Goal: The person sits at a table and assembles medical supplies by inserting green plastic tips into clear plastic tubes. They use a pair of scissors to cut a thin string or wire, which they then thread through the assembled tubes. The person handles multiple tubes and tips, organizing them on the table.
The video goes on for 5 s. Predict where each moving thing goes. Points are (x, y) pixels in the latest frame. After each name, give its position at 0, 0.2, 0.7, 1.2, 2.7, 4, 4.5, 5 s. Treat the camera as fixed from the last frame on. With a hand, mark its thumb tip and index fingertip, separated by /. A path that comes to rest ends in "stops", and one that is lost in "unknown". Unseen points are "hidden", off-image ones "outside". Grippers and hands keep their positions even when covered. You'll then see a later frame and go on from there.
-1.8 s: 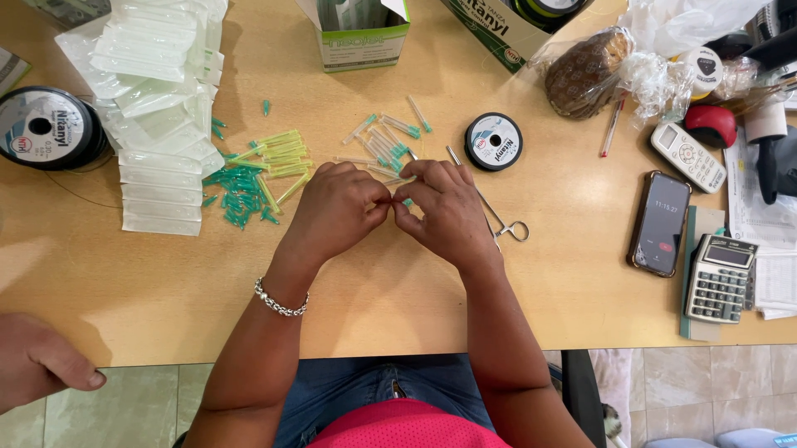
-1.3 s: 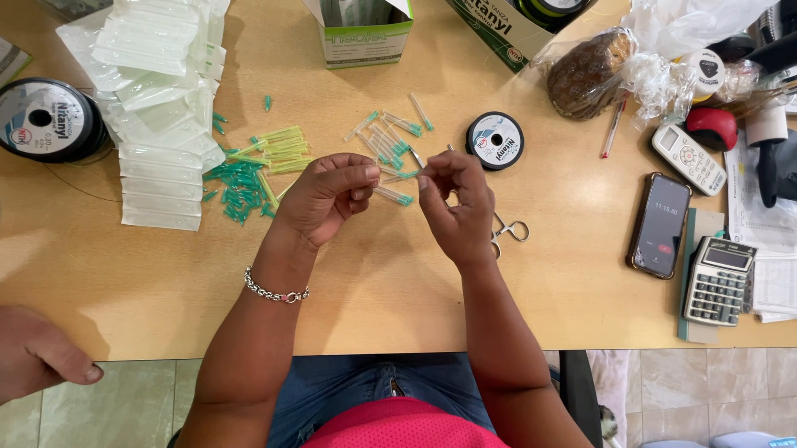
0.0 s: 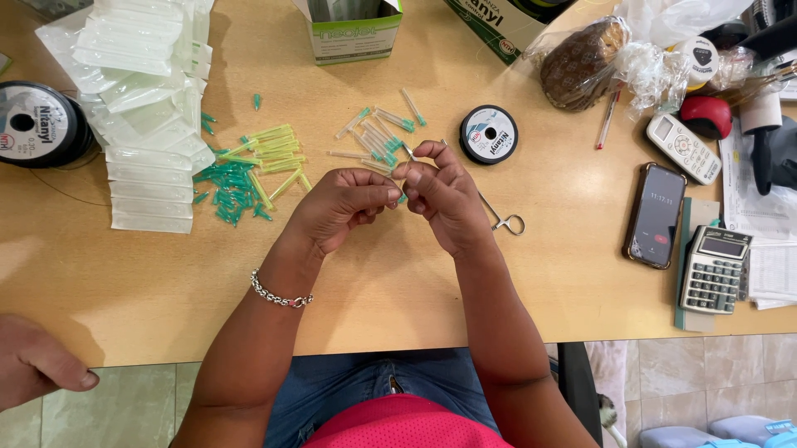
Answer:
long steel forceps: (486, 204) (486, 204) (486, 204) (486, 204) (486, 204) (486, 204) (491, 232) (488, 235)
thin needle with green hub: (397, 183) (398, 186) (400, 190) (400, 193) (402, 192) (355, 153) (366, 157) (375, 162)
left hand: (397, 195)/(398, 191) (396, 197)/(397, 194) (396, 199)/(396, 196) (398, 201)/(399, 198) (398, 202)/(398, 198) (350, 149)/(350, 147) (360, 152)/(358, 151) (368, 157)/(368, 156)
right hand: (411, 174)/(420, 153) (418, 167)/(412, 163) (407, 177)/(409, 181) (412, 174)/(412, 177) (414, 171)/(414, 178) (485, 225)/(497, 207) (497, 267)/(515, 234) (509, 275)/(525, 250)

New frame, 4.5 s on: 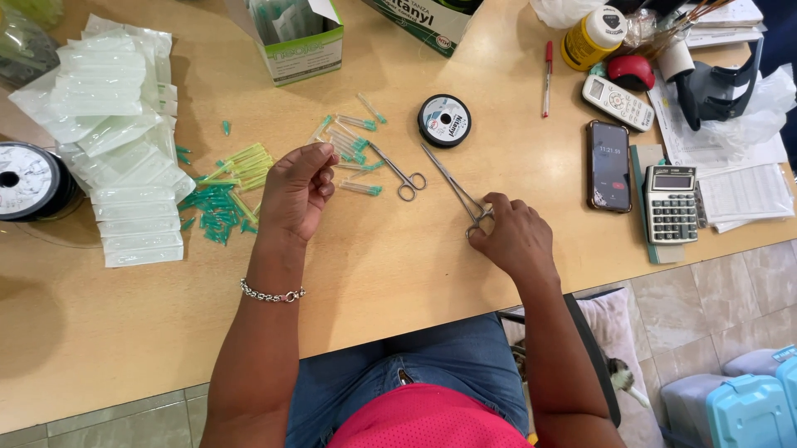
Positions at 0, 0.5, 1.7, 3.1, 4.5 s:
long steel forceps: (458, 190) (459, 196) (334, 160) (346, 137) (342, 149)
thin needle with green hub: (336, 152) (345, 154) (310, 127) (339, 136) (324, 128)
left hand: (330, 147)/(328, 148) (338, 150)/(337, 150) (314, 140)/(311, 139) (337, 144)/(336, 137) (318, 135)/(322, 130)
right hand: (477, 234)/(487, 202) (489, 239)/(499, 215) (398, 241)/(339, 230) (421, 212)/(367, 227) (411, 217)/(358, 245)

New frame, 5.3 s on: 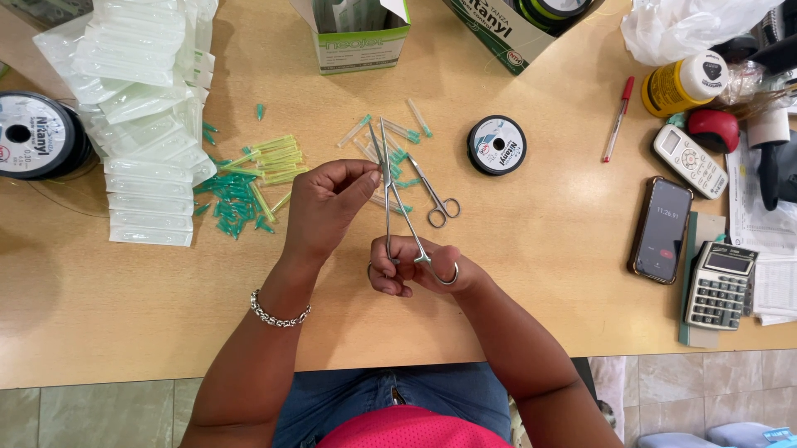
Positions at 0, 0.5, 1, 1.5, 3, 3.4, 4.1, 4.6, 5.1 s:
long steel forceps: (392, 197) (389, 195) (387, 195) (388, 196) (409, 201) (490, 235) (512, 261) stops
thin needle with green hub: (381, 168) (377, 167) (373, 165) (374, 166) (367, 167) (371, 175) (399, 197) (407, 202) (397, 181)
left hand: (377, 176)/(379, 172) (372, 177)/(374, 171) (367, 175)/(371, 168) (367, 177)/(371, 165) (359, 170)/(361, 161) (363, 175)/(362, 165) (391, 203)/(390, 193) (405, 213)/(404, 202) (379, 184)/(380, 168)
right hand: (470, 253)/(388, 273) (457, 245)/(398, 270) (437, 243)/(404, 268) (446, 238)/(403, 267) (407, 266)/(409, 270) (487, 284)/(513, 266) (418, 188)/(411, 182) (415, 186)/(411, 191) (396, 207)/(394, 204)

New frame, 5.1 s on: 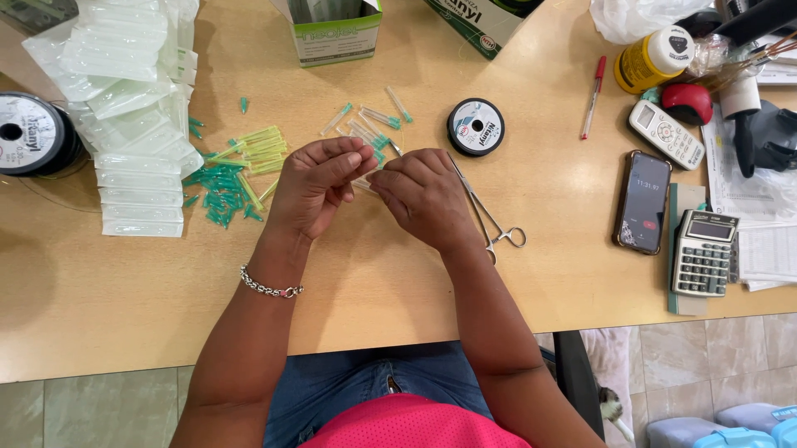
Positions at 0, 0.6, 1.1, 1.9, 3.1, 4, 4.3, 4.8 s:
thin needle with green hub: (377, 157) (387, 168) (386, 170) (390, 169) (388, 171) (376, 191) (379, 179) (384, 172)
left hand: (360, 160)/(361, 146) (366, 168)/(370, 154) (371, 175)/(376, 154) (380, 182)/(390, 169) (380, 177)/(384, 171) (378, 197)/(377, 163) (381, 191)/(383, 170) (380, 184)/(382, 181)
right hand: (377, 179)/(375, 177) (387, 184)/(384, 182) (391, 182)/(385, 179) (400, 176)/(397, 174) (399, 170)/(395, 145) (376, 198)/(376, 191) (383, 177)/(387, 178) (392, 169)/(394, 174)

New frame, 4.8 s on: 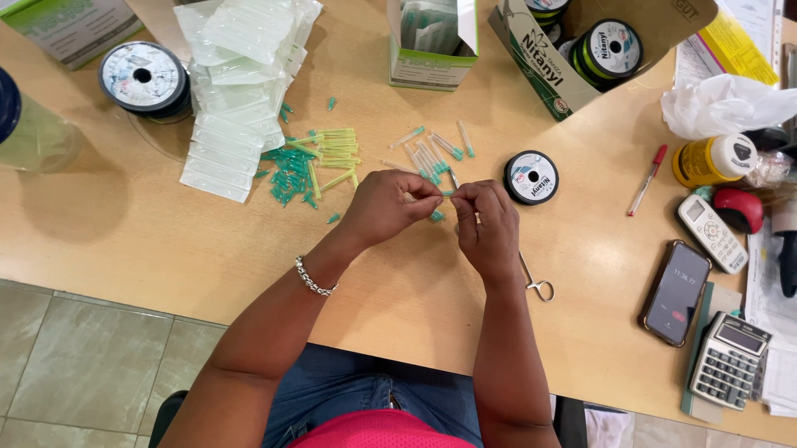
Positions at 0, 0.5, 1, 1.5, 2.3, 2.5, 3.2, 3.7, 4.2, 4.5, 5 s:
thin needle with green hub: (447, 194) (435, 197) (452, 202) (500, 195) (457, 185) (452, 186) (447, 189) (446, 179) (454, 182) (447, 195) (443, 201)
yellow plastic tube: (355, 179) (355, 179) (355, 179) (355, 179) (430, 184) (431, 188) (434, 191) (431, 188) (435, 191) (435, 199) (433, 199)
left hand: (440, 204)/(441, 202) (441, 211)/(434, 209) (427, 200)/(428, 193) (359, 195)/(357, 191) (424, 179)/(443, 176) (424, 182)/(446, 179) (422, 188)/(440, 185) (423, 189)/(444, 186) (424, 186)/(444, 181) (440, 195)/(447, 192) (435, 211)/(434, 214)
right hand: (456, 194)/(456, 198) (436, 212)/(437, 188) (462, 202)/(455, 203) (509, 190)/(504, 193) (468, 186)/(466, 187) (462, 187)/(459, 187) (452, 191)/(452, 189) (441, 202)/(455, 170) (451, 199)/(467, 170) (447, 200)/(453, 184) (439, 215)/(446, 193)

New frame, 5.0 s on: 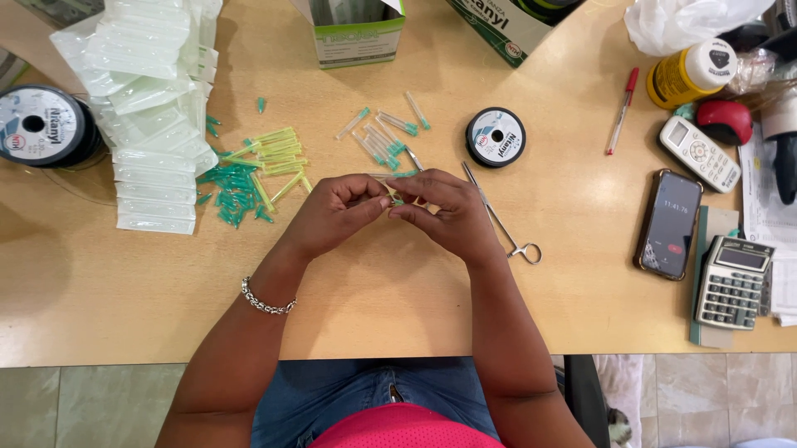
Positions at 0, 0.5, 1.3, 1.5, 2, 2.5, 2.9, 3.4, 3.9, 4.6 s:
thin needle with green hub: (391, 193) (391, 194) (389, 196) (383, 196) (374, 190) (392, 185) stops
yellow plastic tube: (387, 189) (390, 196) (384, 196) (378, 191) (368, 181) (283, 114) hidden hidden hidden hidden
left hand: (387, 204)/(388, 207) (388, 201)/(390, 204) (384, 206)/(393, 183) (382, 204)/(385, 176) (374, 193)/(375, 169) (279, 115)/(281, 107) (255, 95)/(255, 82) (211, 134)/(232, 128) (239, 165)/(236, 147) (220, 120)/(224, 115)
right hand: (389, 210)/(390, 185) (387, 209)/(391, 191) (387, 198)/(392, 192) (383, 196)/(385, 189) (374, 193)/(371, 188) (400, 187)/(392, 184) (405, 184)/(398, 180) (404, 188)/(396, 186) (398, 192)/(391, 191) (403, 188)/(396, 186)

